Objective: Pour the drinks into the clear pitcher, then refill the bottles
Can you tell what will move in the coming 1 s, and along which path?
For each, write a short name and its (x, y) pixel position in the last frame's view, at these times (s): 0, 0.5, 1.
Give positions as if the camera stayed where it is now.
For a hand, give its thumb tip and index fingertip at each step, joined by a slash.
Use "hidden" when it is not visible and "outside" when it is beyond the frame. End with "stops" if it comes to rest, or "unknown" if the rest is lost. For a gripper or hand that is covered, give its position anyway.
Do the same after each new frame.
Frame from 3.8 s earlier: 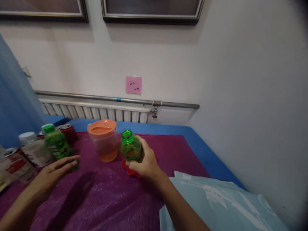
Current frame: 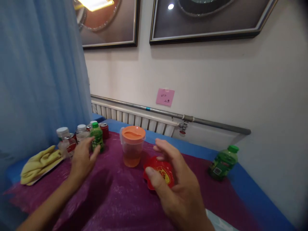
green plastic bottle: (97, 137) (97, 139) (122, 177)
green bottle cap: (95, 124) (94, 124) (106, 161)
left hand: (100, 146)/(96, 139) (99, 123)/(94, 123) (112, 168)/(105, 155)
right hand: (153, 166)/(157, 142) (156, 171)/(158, 150) (121, 202)/(125, 167)

